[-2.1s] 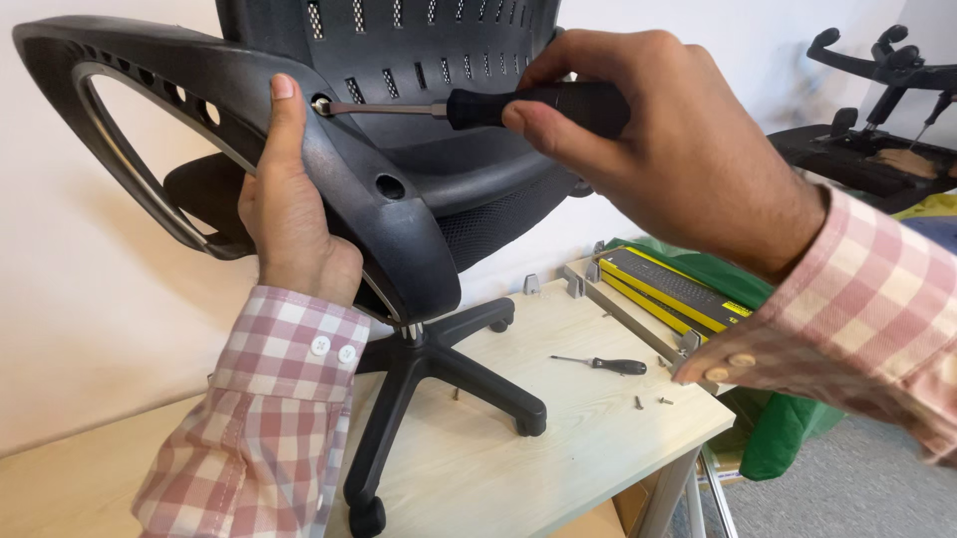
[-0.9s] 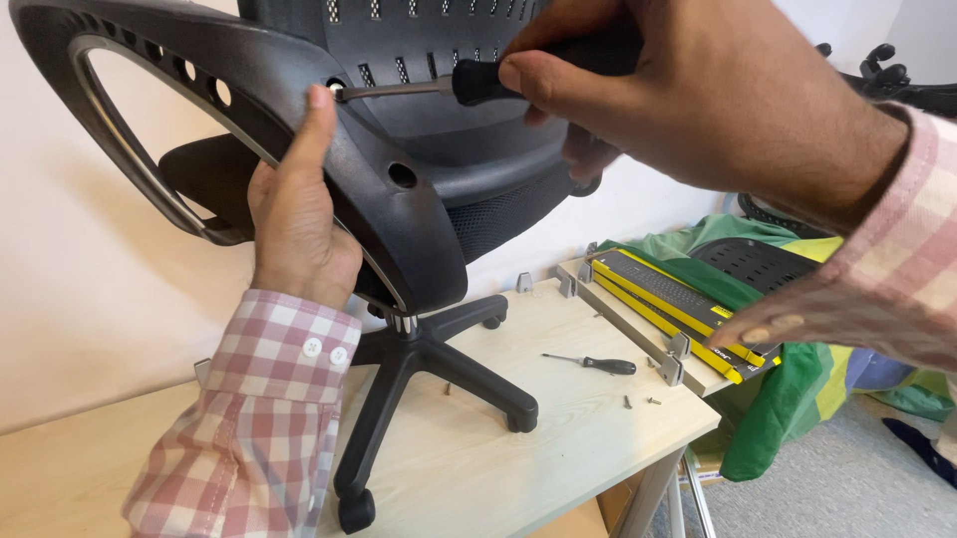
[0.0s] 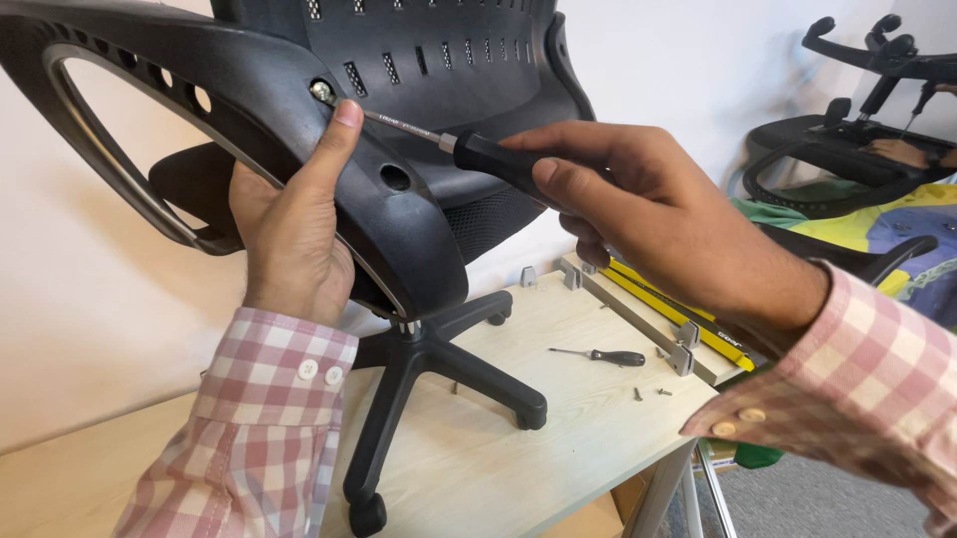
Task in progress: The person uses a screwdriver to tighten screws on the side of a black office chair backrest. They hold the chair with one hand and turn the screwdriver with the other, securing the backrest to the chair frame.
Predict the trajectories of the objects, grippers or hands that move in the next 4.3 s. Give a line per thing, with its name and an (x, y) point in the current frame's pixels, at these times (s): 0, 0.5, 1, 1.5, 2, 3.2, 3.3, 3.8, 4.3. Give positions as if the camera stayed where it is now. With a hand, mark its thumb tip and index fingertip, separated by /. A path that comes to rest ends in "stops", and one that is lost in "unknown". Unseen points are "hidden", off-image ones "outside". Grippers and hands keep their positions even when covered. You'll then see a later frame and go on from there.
large black-handled screwdriver: (490, 157) (483, 182) (492, 181) (495, 169) (508, 124) (481, 96) (479, 92) (480, 90) (480, 99)
left hand: (348, 115)/(315, 96) (349, 114)/(314, 95) (359, 116)/(322, 98) (363, 111)/(326, 97) (353, 105)/(314, 86) (312, 88)/(317, 92) (349, 97)/(323, 89) (362, 95)/(327, 88) (313, 76)/(326, 87)
right hand: (538, 176)/(496, 166) (542, 193)/(495, 181) (556, 201)/(516, 184) (565, 184)/(519, 178) (578, 100)/(539, 144) (514, 139)/(477, 73) (519, 83)/(495, 73) (523, 114)/(477, 52) (522, 108)/(523, 91)

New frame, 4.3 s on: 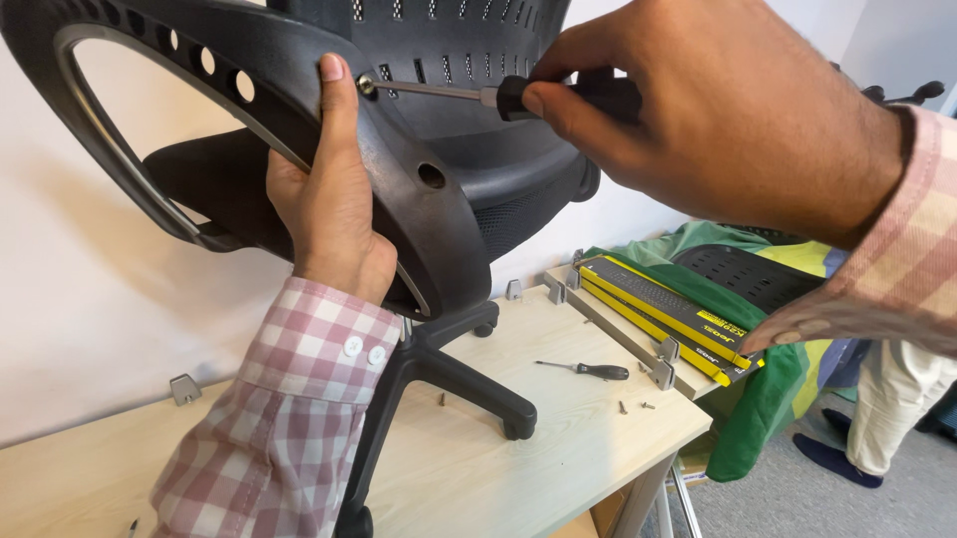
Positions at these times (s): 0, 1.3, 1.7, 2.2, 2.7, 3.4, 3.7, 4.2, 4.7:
large black-handled screwdriver: (511, 99) (401, 53) (408, 42) (400, 39) (419, 79) (418, 44) (403, 28) (429, 41) (418, 48)
black office chair: (422, 182) (402, 177) stops
silver screw: (366, 85) hidden (372, 78) hidden hidden hidden hidden (386, 77) hidden
left hand: (337, 67)/(344, 80) (319, 67)/(329, 69) (320, 63)/(338, 79) (320, 65)/(332, 74) (328, 67)/(331, 66) (328, 65)/(331, 71) (317, 65)/(324, 65) (327, 70)/(329, 73) (323, 68)/(331, 81)
right hand: (555, 109)/(552, 93) (379, 87)/(392, 70) (369, 87)/(387, 57) (374, 86)/(406, 85) (396, 84)/(388, 55) (385, 87)/(372, 64) (356, 75)/(396, 68) (380, 89)/(373, 57) (373, 84)/(391, 70)

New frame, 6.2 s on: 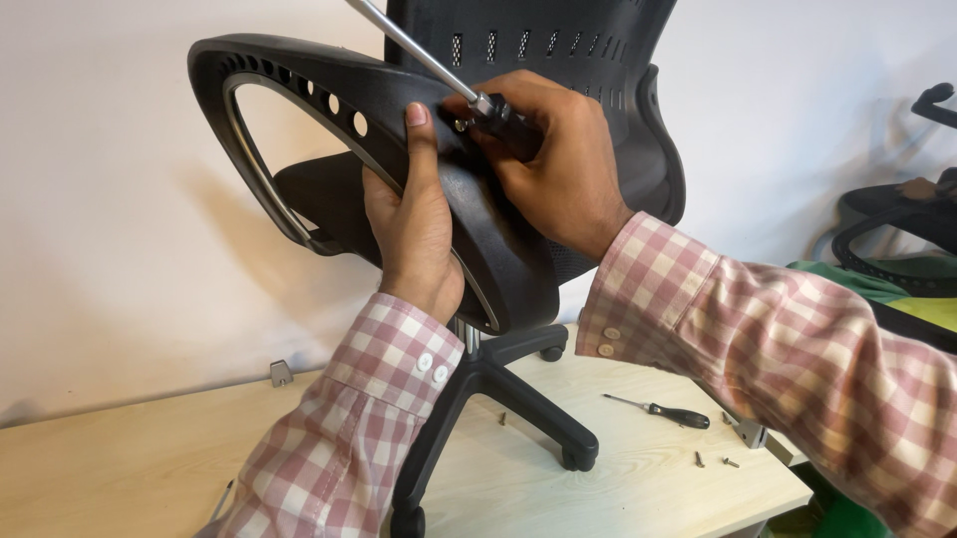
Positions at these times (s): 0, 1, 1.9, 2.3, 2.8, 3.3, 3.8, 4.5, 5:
large black-handled screwdriver: (486, 109) (701, 210) (724, 461) (793, 532) (758, 523) (753, 512) (784, 503) (794, 495) (826, 396)
black office chair: (476, 209) (481, 212) (502, 326) (502, 326) (502, 326) (502, 326) (502, 326) (444, 225) (438, 211)
silver screw: (462, 124) (615, 233) (716, 440) (659, 417) (648, 383) (654, 385) (702, 436) stops
left hand: (416, 114)/(421, 118) (402, 159)/(417, 182) (665, 468)/(662, 458) (621, 443)/(620, 434) (623, 421)/(617, 420) (647, 431)/(630, 420) (640, 427)/(625, 412) (616, 187)/(552, 208) (559, 188)/(540, 217)
right hand: (475, 133)/(462, 108) (635, 234)/(633, 237) (683, 469)/(671, 461) (755, 524)/(746, 527) (727, 522)/(724, 531) (719, 505)/(718, 518) (747, 493)/(742, 506) (760, 501)/(753, 498) (830, 429)/(820, 380)

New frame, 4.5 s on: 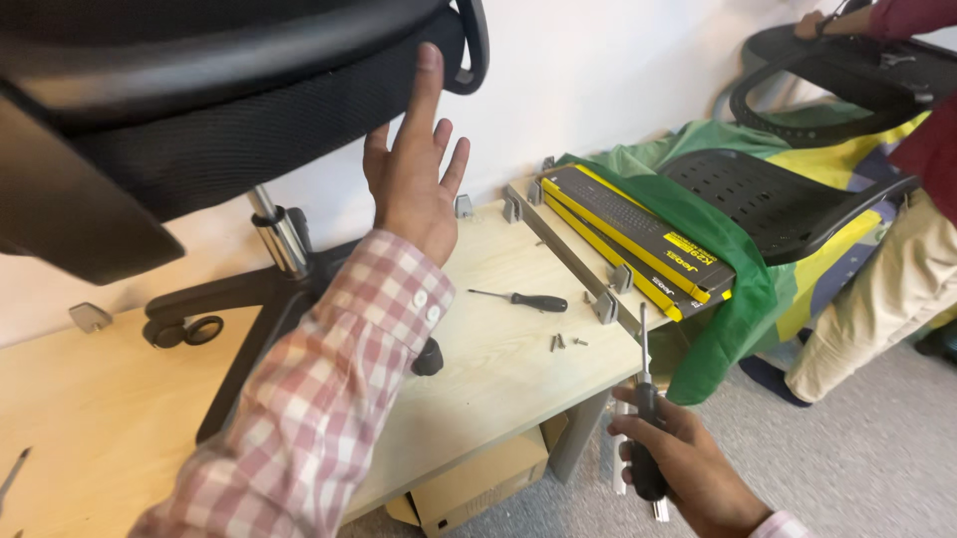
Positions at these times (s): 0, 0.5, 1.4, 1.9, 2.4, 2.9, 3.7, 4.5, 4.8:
large black-handled screwdriver: (648, 400) (676, 310) (610, 165) (586, 185) (580, 174) (496, 27) outside outside outside
black office chair: (232, 134) (214, 115) (165, 104) (144, 58) (179, 69) (203, 53) stops
left hand: (443, 72)/(392, 108) (355, 72)/(369, 120) (158, 117)/(205, 148) (172, 80)/(223, 113) (352, 97)/(381, 117) (449, 18)/(490, 40) outside/(471, 4) outside outside
right hand: (617, 412)/(615, 406) (676, 344)/(673, 293) (650, 195)/(677, 157) (623, 212)/(641, 170) (600, 203)/(621, 172) (493, 72)/(508, 19) (464, 8)/outside outside outside

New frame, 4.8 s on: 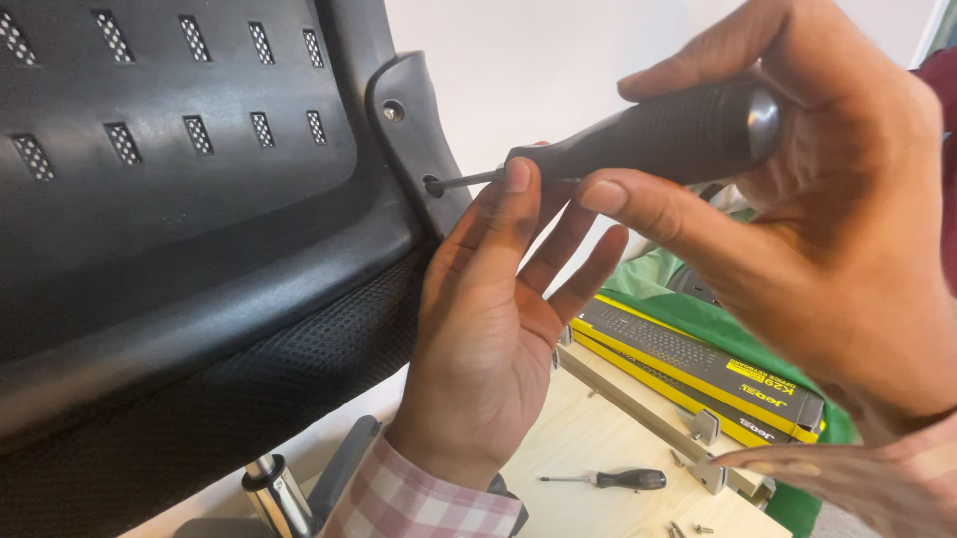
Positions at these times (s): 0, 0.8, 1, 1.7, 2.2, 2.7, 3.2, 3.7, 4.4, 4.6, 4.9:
large black-handled screwdriver: (606, 148) (574, 137) (577, 131) (607, 138) (618, 127) (607, 140) (593, 166) (607, 149) (613, 133) (612, 136) (586, 191)
left hand: (508, 176)/(548, 182) (481, 216)/(550, 252) (457, 320)/(497, 362) (474, 341)/(471, 303) (468, 326)/(461, 295) (480, 310)/(472, 288) stops
right hand: (602, 187)/(656, 81) (593, 160)/(733, 90) (605, 161)/(782, 61) (636, 130)/(802, 86) (640, 136)/(777, 104) (660, 149)/(774, 140) (662, 125)/(740, 133) (686, 117)/(776, 90) (695, 124)/(815, 87) (676, 159)/(799, 120) (638, 211)/(735, 206)

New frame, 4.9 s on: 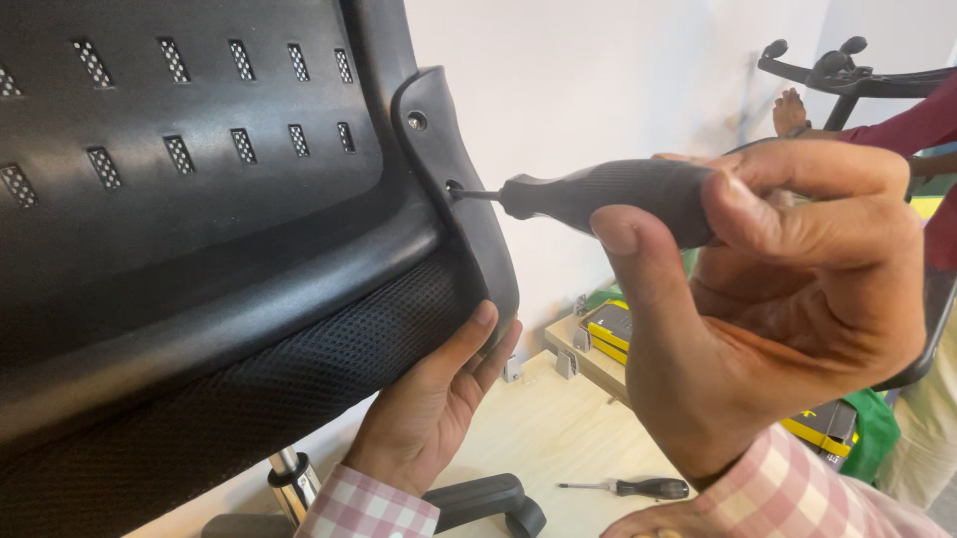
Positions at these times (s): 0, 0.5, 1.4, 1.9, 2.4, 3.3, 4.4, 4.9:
large black-handled screwdriver: (580, 199) (586, 209) (585, 179) (588, 180) (569, 198) (578, 196) (587, 184) (572, 187)
right hand: (629, 217)/(718, 211) (611, 238)/(716, 234) (643, 219)/(758, 204) (660, 214)/(762, 204) (624, 228)/(728, 218) (631, 162)/(659, 241) (583, 213)/(552, 143) (576, 194)/(604, 179)

